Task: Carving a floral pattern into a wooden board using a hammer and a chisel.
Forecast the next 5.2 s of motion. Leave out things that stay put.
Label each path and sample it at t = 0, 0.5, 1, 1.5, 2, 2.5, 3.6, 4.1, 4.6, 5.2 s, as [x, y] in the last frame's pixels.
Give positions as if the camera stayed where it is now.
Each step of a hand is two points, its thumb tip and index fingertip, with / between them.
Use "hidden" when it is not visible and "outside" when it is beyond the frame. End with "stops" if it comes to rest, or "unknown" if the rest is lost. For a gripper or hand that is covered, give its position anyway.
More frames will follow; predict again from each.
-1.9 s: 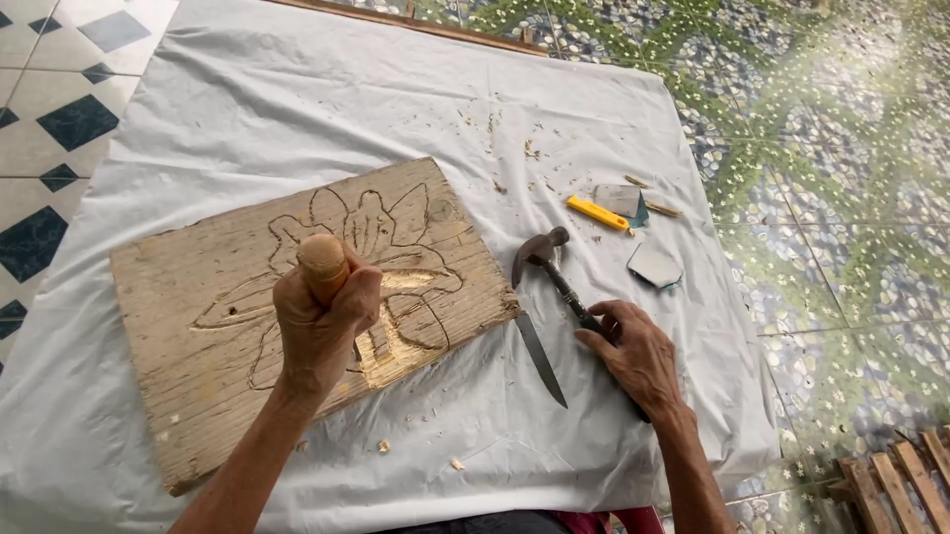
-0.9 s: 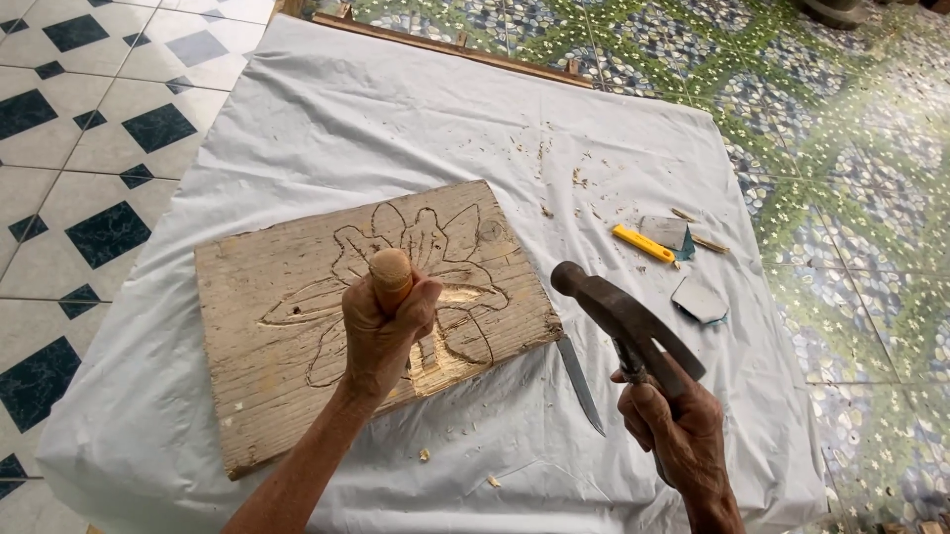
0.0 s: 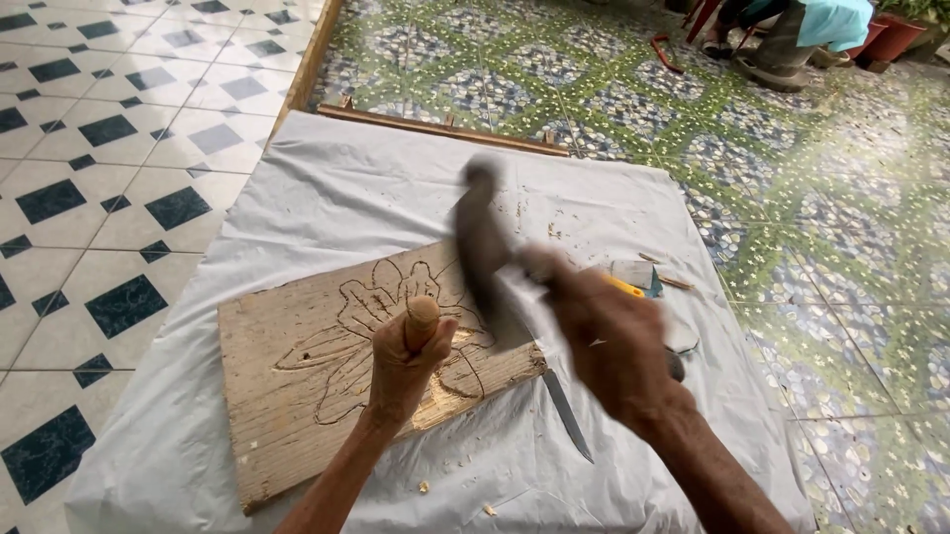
claw hammer with black grip: [552, 276] [510, 311] [509, 285] [548, 221] [553, 305] [574, 316] [563, 318] [566, 320] [565, 320] [568, 280]
wooden-handled chisel: [420, 334] [415, 341] [410, 333] [407, 329] [342, 308] [371, 312] [397, 317] [394, 314] [395, 315] [407, 319]
left hand: [453, 324]/[429, 352] [455, 316]/[434, 347] [450, 321]/[429, 345] [440, 317]/[431, 340] [364, 272]/[348, 295] [400, 282]/[393, 301] [428, 296]/[425, 316] [428, 295]/[423, 316] [428, 295]/[424, 316] [446, 308]/[432, 327]
right hand: [549, 292]/[534, 259] [514, 318]/[482, 295] [513, 294]/[478, 268] [569, 235]/[554, 199] [546, 316]/[536, 279] [572, 326]/[556, 300] [561, 328]/[548, 307] [565, 329]/[552, 310] [562, 329]/[549, 309] [565, 297]/[557, 269]

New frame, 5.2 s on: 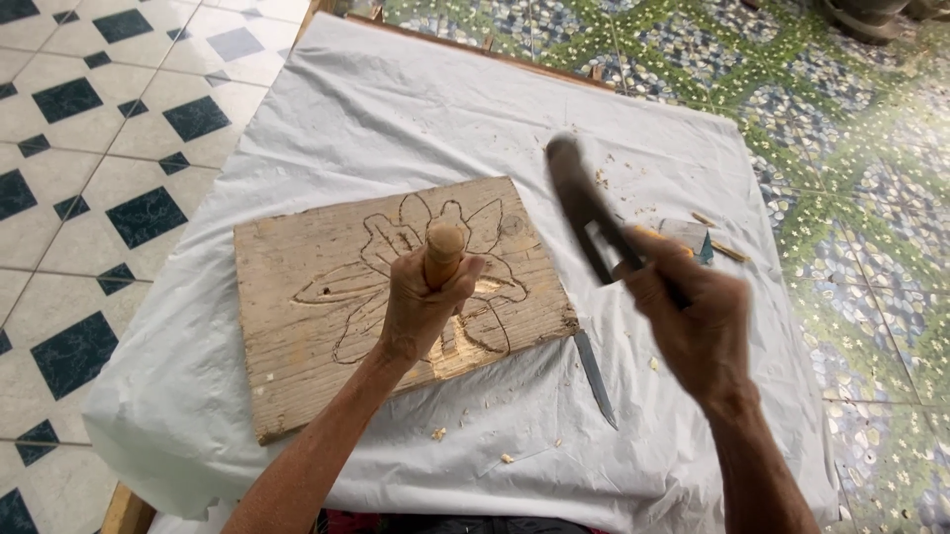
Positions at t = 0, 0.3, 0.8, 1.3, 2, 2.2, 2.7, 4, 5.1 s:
claw hammer with black grip: [635, 249] [628, 210] [546, 243] [566, 272] [627, 310] [623, 305] [566, 262] [637, 313] [628, 210]
wooden-handled chisel: [439, 273] [445, 273] [439, 277] [424, 264] [406, 257] [428, 259] [453, 271] [411, 255] [448, 271]
left hand: [483, 265]/[466, 284] [482, 267]/[465, 291] [481, 272]/[453, 292] [451, 251]/[447, 284] [443, 234]/[435, 253] [469, 246]/[457, 264] [487, 271]/[471, 289] [451, 231]/[441, 256] [485, 272]/[467, 286]
right hand: [629, 268]/[623, 235] [636, 237]/[604, 242] [554, 264]/[521, 229] [566, 293]/[551, 249] [621, 317]/[610, 286] [620, 315]/[605, 286] [562, 284]/[548, 235] [627, 315]/[611, 299] [611, 217]/[595, 234]

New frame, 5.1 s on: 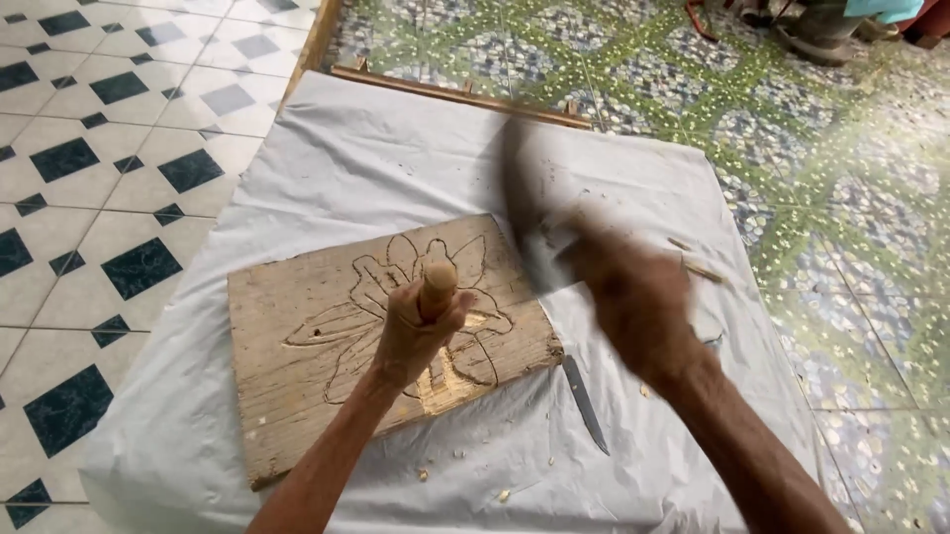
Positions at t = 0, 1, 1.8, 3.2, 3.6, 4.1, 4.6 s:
claw hammer with black grip: [586, 240] [589, 315] [658, 205] [593, 320] [699, 180] [595, 197] [625, 323]
wooden-handled chisel: [433, 304] [378, 284] [434, 295] [389, 280] [425, 285] [430, 285] [348, 280]
left hand: [468, 303]/[452, 317] [407, 261]/[402, 272] [467, 287]/[439, 312] [417, 257]/[414, 275] [459, 275]/[446, 303] [462, 276]/[440, 302] [365, 247]/[353, 252]
right hand: [571, 248]/[560, 263] [582, 328]/[569, 299] [660, 210]/[640, 213] [583, 328]/[571, 304] [686, 186]/[684, 140] [608, 194]/[595, 164] [613, 336]/[604, 301]

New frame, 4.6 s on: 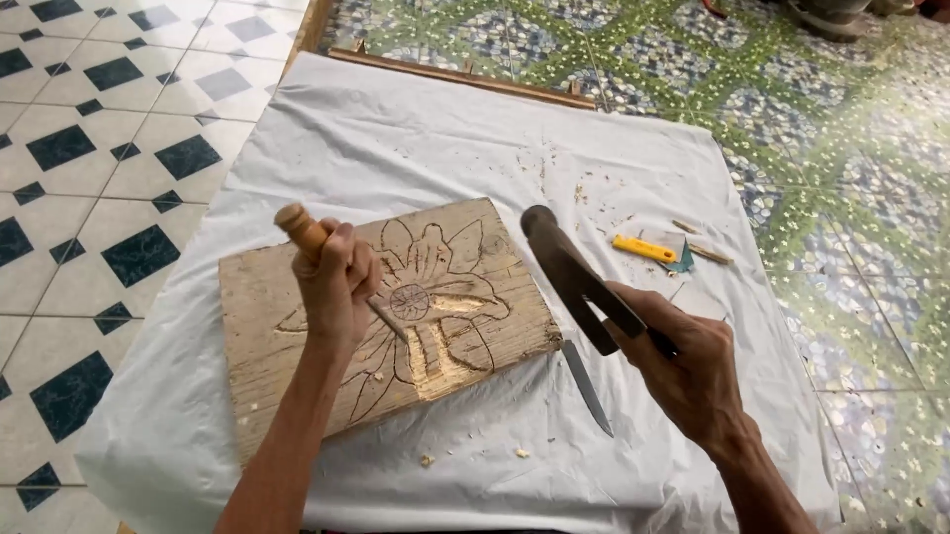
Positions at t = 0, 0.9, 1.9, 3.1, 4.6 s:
claw hammer with black grip: [623, 309] [615, 316] [563, 205] [596, 306] [597, 137]
wooden-handled chisel: [338, 267] [368, 264] [429, 276] [370, 260] [407, 258]
left hand: [356, 232]/[343, 238] [402, 241]/[391, 264] [463, 276]/[439, 293] [400, 232]/[395, 252] [440, 247]/[426, 276]
right hand: [611, 322]/[602, 286] [607, 328]/[597, 297] [565, 225]/[540, 191] [592, 323]/[581, 296] [580, 140]/[576, 101]

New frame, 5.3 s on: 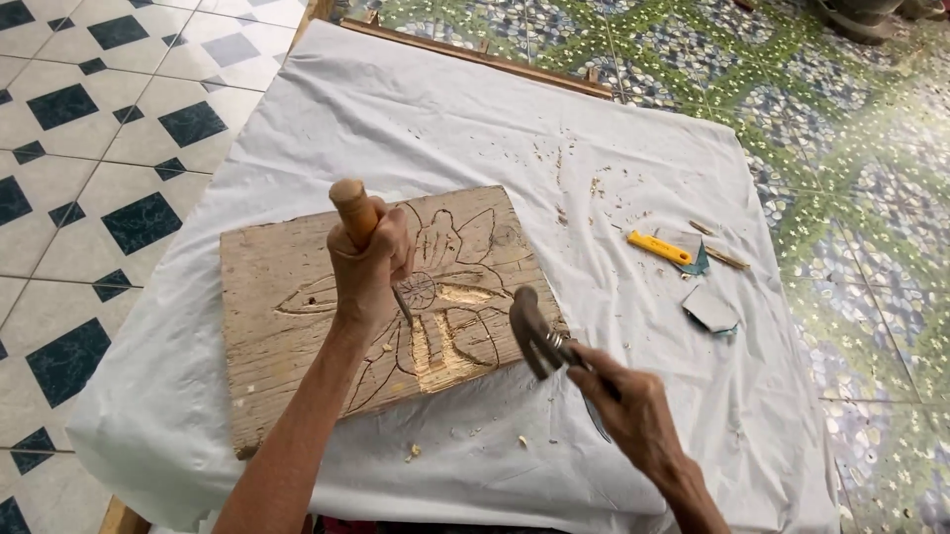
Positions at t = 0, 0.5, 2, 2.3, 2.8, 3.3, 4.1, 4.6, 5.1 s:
claw hammer with black grip: [582, 365] [558, 396] [551, 403] [552, 403] [551, 405] [583, 364] [551, 288] [616, 337] [608, 346]
wooden-handled chisel: [371, 245] [365, 279] [400, 263] [404, 268] [410, 277] [420, 278] [442, 295] [358, 275] [384, 280]
left hand: [404, 221]/[393, 236] [396, 250]/[387, 268] [415, 239]/[409, 226] [397, 241]/[407, 228] [425, 246]/[415, 247] [450, 262]/[449, 265] [487, 262]/[470, 274] [353, 231]/[364, 260] [396, 246]/[396, 271]
right hand: [574, 380]/[565, 347] [551, 410]/[545, 378] [541, 412]/[536, 384] [543, 412]/[535, 385] [543, 413]/[536, 387] [577, 381]/[566, 357] [548, 302]/[526, 283] [614, 355]/[596, 327] [607, 365]/[591, 333]

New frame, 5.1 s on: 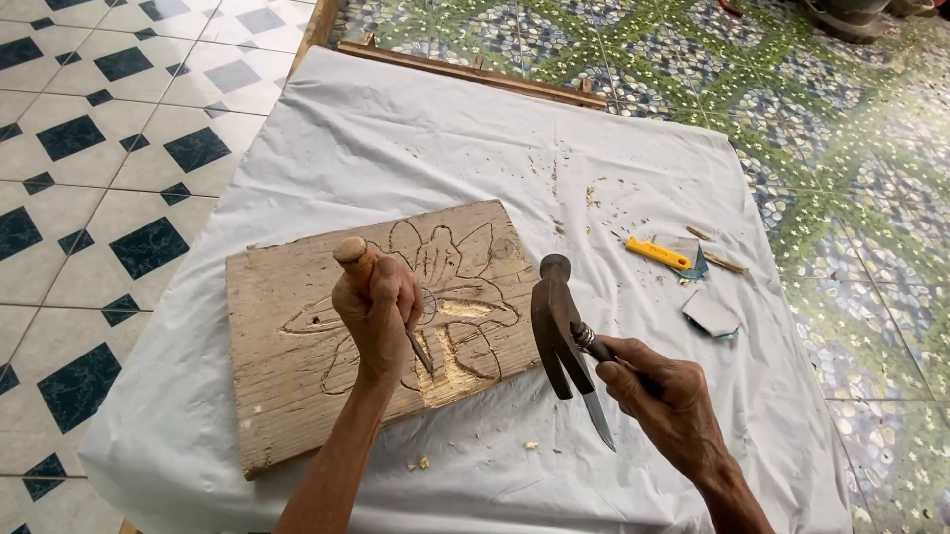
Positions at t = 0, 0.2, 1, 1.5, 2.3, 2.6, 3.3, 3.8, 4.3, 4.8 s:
claw hammer with black grip: [604, 353] [593, 349] [667, 164] [578, 356] [610, 319] [561, 268] [562, 323] [562, 397] stops
wooden-handled chisel: [383, 297] [389, 294] [442, 292] [357, 289] [421, 288] [443, 286] [399, 269] [371, 299] [392, 305] [413, 289]
left hand: [394, 264]/[395, 288] [401, 265]/[407, 301] [477, 279]/[468, 278] [355, 241]/[359, 268] [452, 268]/[449, 277] [478, 278]/[451, 302] [426, 254]/[423, 280] [365, 260]/[386, 287] [395, 295]/[408, 280] [425, 278]/[425, 243]
right hand: [604, 371]/[588, 341] [593, 368]/[576, 336] [668, 198]/[643, 155] [575, 372]/[560, 348] [605, 337]/[597, 312] [598, 278]/[559, 245] [560, 336]/[544, 313] [552, 406]/[549, 384] stops

